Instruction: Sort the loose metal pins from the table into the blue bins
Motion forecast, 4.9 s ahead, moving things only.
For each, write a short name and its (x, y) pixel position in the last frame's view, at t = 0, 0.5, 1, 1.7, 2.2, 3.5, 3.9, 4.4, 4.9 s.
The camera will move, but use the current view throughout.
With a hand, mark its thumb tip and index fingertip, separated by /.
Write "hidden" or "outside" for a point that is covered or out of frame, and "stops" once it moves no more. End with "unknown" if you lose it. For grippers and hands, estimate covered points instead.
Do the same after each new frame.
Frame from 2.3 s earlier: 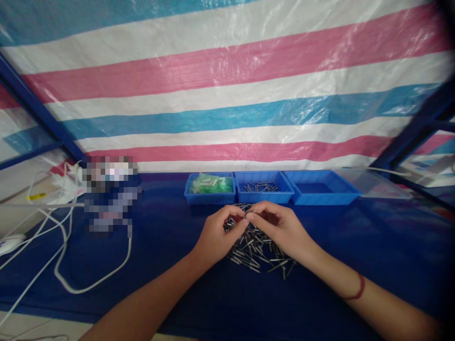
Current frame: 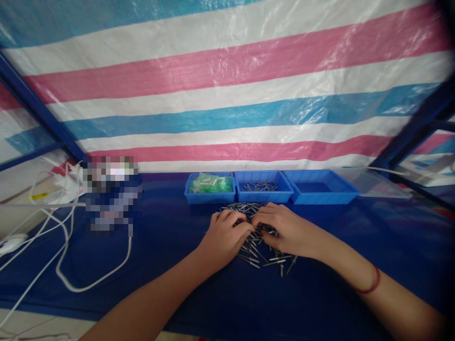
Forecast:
left hand: (250, 233)/(254, 233) (247, 230)/(253, 228) (244, 219)/(248, 226) (242, 217)/(245, 217) (242, 217)/(245, 220) (240, 227)/(248, 228) (243, 225)/(248, 217) (244, 220)/(244, 220) (243, 218)/(245, 219)
right hand: (267, 231)/(256, 234) (258, 230)/(257, 233) (253, 223)/(250, 225) (247, 222)/(247, 223) (249, 224)/(248, 218) (258, 229)/(258, 233) (259, 221)/(259, 225) (248, 221)/(246, 223) (250, 219)/(252, 224)

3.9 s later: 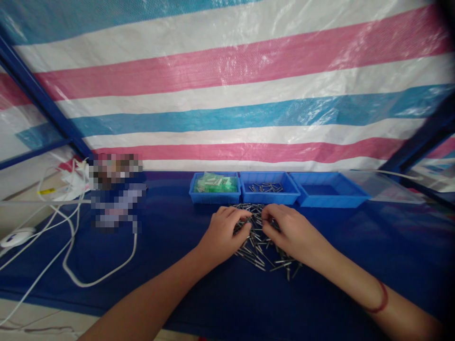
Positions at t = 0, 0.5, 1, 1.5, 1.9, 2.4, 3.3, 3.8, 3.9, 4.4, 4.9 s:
metal pin: hidden (252, 218) (254, 215) (271, 186) hidden hidden hidden hidden hidden hidden hidden
metal pin: hidden hidden hidden hidden hidden hidden (252, 223) (254, 213) (255, 216) (267, 189) hidden
left hand: (249, 226)/(254, 218) (250, 221)/(250, 221) (249, 219)/(252, 220) (245, 216)/(247, 205) (243, 224)/(252, 221) (249, 225)/(255, 222) (257, 231)/(255, 231) (251, 220)/(251, 220) (251, 219)/(250, 221) (250, 223)/(255, 223) (249, 224)/(254, 224)
right hand: (265, 223)/(265, 227) (255, 222)/(252, 224) (257, 221)/(259, 225) (278, 192)/(275, 188) (273, 214)/(271, 216) (262, 224)/(258, 228) (259, 222)/(255, 224) (264, 218)/(258, 220) (262, 222)/(256, 225) (272, 191)/(273, 192) (265, 217)/(263, 214)

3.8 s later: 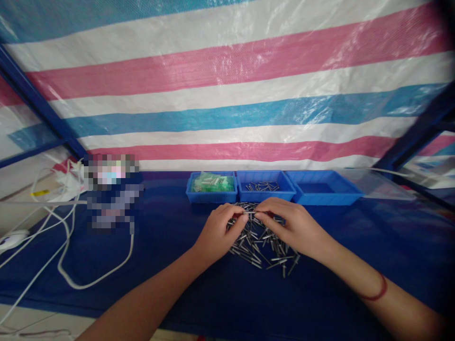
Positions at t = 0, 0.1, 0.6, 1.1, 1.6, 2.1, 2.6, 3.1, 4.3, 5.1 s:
metal pin: (250, 212) (251, 215) (263, 187) hidden hidden hidden hidden hidden hidden hidden
metal pin: hidden hidden hidden hidden (252, 217) (250, 221) (250, 216) (265, 186) hidden hidden
left hand: (247, 219)/(247, 219) (247, 218)/(247, 220) (246, 222)/(251, 222) (246, 223)/(250, 223) (252, 227)/(253, 216) (255, 230)/(252, 232) (248, 220)/(245, 222) (248, 225)/(252, 222) (248, 224)/(251, 223) (251, 225)/(249, 226)
right hand: (260, 217)/(254, 219) (258, 221)/(252, 223) (268, 190)/(269, 191) (261, 216)/(260, 213) (256, 217)/(252, 216) (254, 221)/(252, 224) (258, 217)/(253, 219) (270, 188)/(271, 185) (259, 216)/(256, 219) (252, 220)/(251, 220)

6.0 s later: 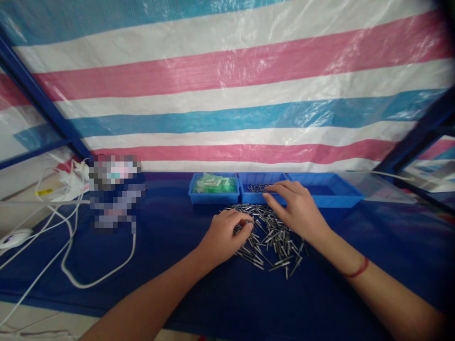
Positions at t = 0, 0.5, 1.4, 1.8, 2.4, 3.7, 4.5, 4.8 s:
thin dark pin: hidden hidden hidden hidden hidden hidden (209, 258) (213, 243)
pile of loose metal pins: (268, 239) (268, 239) (268, 239) (268, 239) (268, 239) (268, 239) (268, 239) (252, 232)
left hand: (250, 226)/(254, 224) (250, 227)/(254, 228) (244, 227)/(252, 226) (244, 228)/(252, 226) (254, 229)/(252, 228) (256, 235)/(255, 229) (206, 262)/(210, 253) (212, 248)/(215, 237)
right hand: (267, 197)/(264, 191) (261, 211)/(256, 209) (274, 238)/(273, 245) (265, 241)/(267, 248) (260, 225)/(255, 223) (276, 210)/(277, 213) (278, 233)/(271, 220) (233, 233)/(226, 231)

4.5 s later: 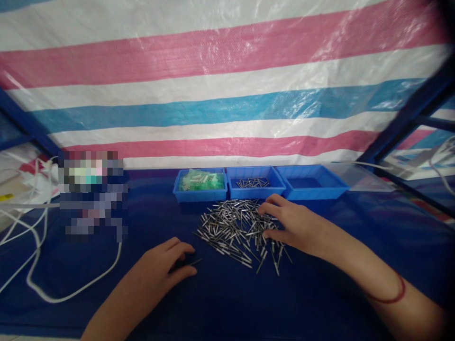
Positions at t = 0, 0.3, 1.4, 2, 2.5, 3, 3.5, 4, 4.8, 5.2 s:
thin dark pin: (193, 262) (199, 245) hidden hidden hidden hidden hidden hidden hidden hidden
metal pin: hidden hidden hidden hidden (241, 206) (241, 201) (238, 202) (256, 176) hidden hidden
pile of loose metal pins: (238, 231) (237, 236) (236, 244) (237, 242) (251, 243) (243, 239) stops
left hand: (190, 267)/(195, 256) (197, 250)/(201, 239) (203, 240)/(207, 238) (214, 238)/(209, 214) (233, 224)/(228, 204) (239, 203)/(239, 204) (233, 202)/(235, 214) (227, 198)/(233, 195) (237, 220)/(242, 216) (237, 220)/(241, 217)
right hand: (266, 230)/(258, 218) (219, 234)/(212, 232) (214, 226)/(213, 228) (231, 208)/(228, 213) (250, 209)/(241, 211) (241, 205)/(239, 205) (242, 207)/(241, 208) (258, 179)/(259, 175) (245, 211)/(242, 215) (244, 209)/(242, 215)

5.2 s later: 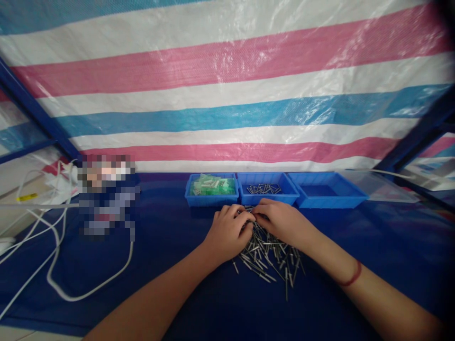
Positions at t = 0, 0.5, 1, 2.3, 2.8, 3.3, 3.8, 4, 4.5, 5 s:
left hand: (251, 226)/(255, 223) (250, 226)/(255, 223) (253, 219)/(253, 217) (250, 217)/(251, 211) (248, 218)/(252, 215) (248, 220)/(252, 217) (248, 222)/(253, 219) (250, 221)/(254, 219) (262, 227)/(263, 229) (258, 224)/(256, 224)
right hand: (257, 215)/(255, 221) (259, 214)/(256, 219) (258, 216)/(251, 218) (270, 206)/(269, 210) (299, 254)/(287, 260) (292, 258)/(280, 266) (285, 262)/(280, 267) (284, 260)/(281, 262) (265, 221)/(258, 222) (265, 218)/(263, 219)

